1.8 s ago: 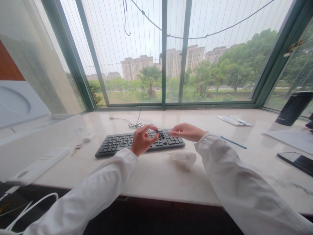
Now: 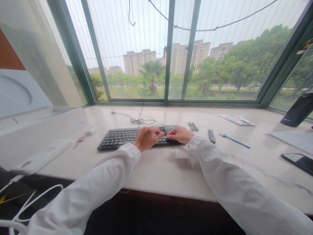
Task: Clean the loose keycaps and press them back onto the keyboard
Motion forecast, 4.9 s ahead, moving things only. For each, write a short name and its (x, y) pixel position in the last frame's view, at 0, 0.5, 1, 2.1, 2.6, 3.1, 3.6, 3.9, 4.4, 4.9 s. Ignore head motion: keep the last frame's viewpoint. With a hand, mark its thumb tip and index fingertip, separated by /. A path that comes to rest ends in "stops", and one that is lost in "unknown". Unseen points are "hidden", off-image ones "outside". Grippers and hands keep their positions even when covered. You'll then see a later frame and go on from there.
left hand: (164, 133)/(161, 136) (164, 134)/(162, 137) (164, 141)/(168, 140) (164, 141)/(167, 142) (164, 139)/(167, 140) (163, 138)/(166, 139) (164, 140)/(167, 140) stops

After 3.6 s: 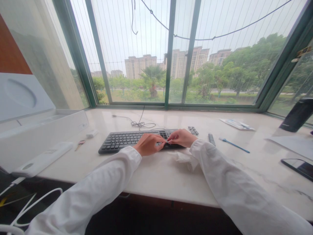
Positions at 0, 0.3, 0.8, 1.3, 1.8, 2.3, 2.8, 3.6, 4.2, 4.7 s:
black keycap: hidden hidden hidden hidden hidden hidden hidden hidden (190, 135) (168, 137)
left hand: (164, 143)/(167, 144) (164, 143)/(167, 144) (165, 145)/(169, 145) (164, 145)/(168, 146) (164, 145)/(166, 147) (160, 136)/(164, 135) (158, 135)/(159, 135) (158, 135)/(159, 137) (158, 135)/(159, 136) (167, 143)/(167, 136)
right hand: (169, 143)/(168, 141) (169, 144)/(168, 142) (168, 142)/(169, 143) (167, 143)/(169, 143) (169, 143)/(169, 143) (172, 134)/(172, 135) (207, 129)/(207, 129) (189, 134)/(190, 131) (191, 136)/(193, 135) (170, 140)/(170, 136)

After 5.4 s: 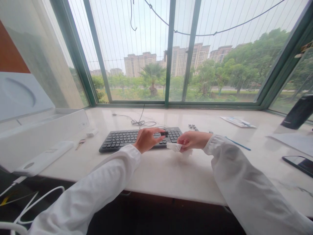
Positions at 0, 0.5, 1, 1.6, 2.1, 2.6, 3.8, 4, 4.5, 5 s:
white tissue: (179, 148) (165, 135) (166, 135) (170, 129) (166, 132) (167, 128) (167, 131) (167, 129) (170, 125) (165, 132)
black keycap: (164, 133) (161, 134) (162, 133) (163, 131) (162, 132) (160, 129) (163, 131) (162, 128) (160, 124) (158, 127)
left hand: (164, 135)/(164, 132) (163, 137)/(161, 135) (166, 138)/(161, 139) (162, 135)/(163, 130) (162, 135)/(163, 130) (161, 131)/(162, 126) (165, 130)/(166, 134) (164, 129)/(164, 132) (162, 127)/(160, 131) (162, 130)/(161, 126)
right hand: (181, 152)/(180, 150) (161, 134)/(165, 135) (167, 135)/(164, 135) (169, 125)/(168, 129) (165, 130)/(168, 136) (168, 125)/(165, 131) (168, 131)/(164, 131) (167, 129)/(165, 130) (170, 123)/(168, 125) (165, 127)/(161, 127)

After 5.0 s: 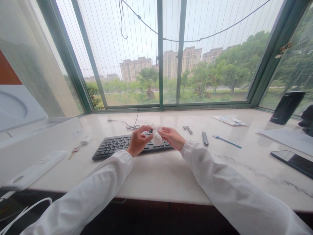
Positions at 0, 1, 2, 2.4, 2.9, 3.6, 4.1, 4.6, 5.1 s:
white tissue: (157, 136) (162, 133) (168, 135) (183, 159) (183, 159) (183, 159) (183, 159) (188, 167) (189, 167)
black keycap: (151, 131) (152, 131) (153, 133) (154, 133) (158, 136) (159, 136) stops
left hand: (154, 134)/(153, 130) (154, 133)/(154, 130) (156, 135)/(155, 129) (156, 136)/(156, 129) (160, 140)/(159, 132) (161, 142)/(160, 133) stops
right hand: (157, 131)/(154, 131) (161, 129)/(158, 129) (164, 131)/(166, 136) (169, 128)/(170, 133) (157, 132)/(159, 137) (159, 128)/(161, 137) (179, 158)/(175, 149) (194, 168)/(180, 157) (189, 165)/(189, 160)

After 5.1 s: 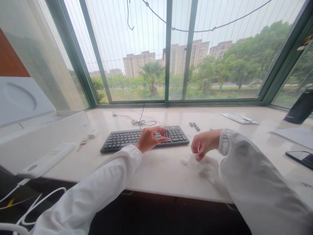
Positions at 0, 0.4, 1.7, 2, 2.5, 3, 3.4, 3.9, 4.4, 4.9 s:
white tissue: (199, 164) (171, 143) (189, 160) stops
black keycap: (166, 134) (165, 136) (161, 131) (163, 132) (160, 133) (162, 135) (162, 134) (162, 136) (162, 136) hidden
left hand: (170, 140)/(167, 131) (168, 141)/(169, 134) (163, 134)/(160, 127) (165, 136)/(161, 131) (162, 134)/(160, 130) (162, 137)/(165, 131) (162, 136)/(162, 131) (161, 136)/(162, 134) (160, 137)/(164, 136) (156, 137)/(163, 136)
right hand: (198, 161)/(197, 157) (167, 138)/(171, 138) (169, 132)/(170, 133) (174, 130)/(176, 128) (175, 131)/(178, 130) stops

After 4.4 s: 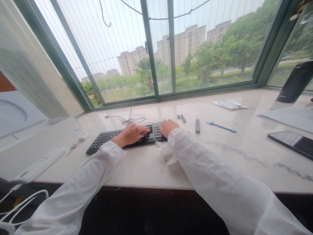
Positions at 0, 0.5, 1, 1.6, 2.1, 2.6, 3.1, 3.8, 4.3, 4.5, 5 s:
left hand: (144, 133)/(150, 132) (142, 134)/(150, 132) (143, 133)/(150, 133) (142, 133)/(151, 132) (149, 132)/(149, 130) (149, 132)/(150, 131) (143, 126)/(146, 126) stops
right hand: (160, 127)/(163, 126) (160, 127)/(165, 126) (161, 127)/(166, 126) (152, 127)/(153, 128) (149, 131)/(149, 131) (149, 131)/(150, 132) (155, 123)/(154, 125) (186, 118)/(191, 118) (180, 118)/(181, 118) (180, 118)/(182, 119) (175, 117)/(177, 118)

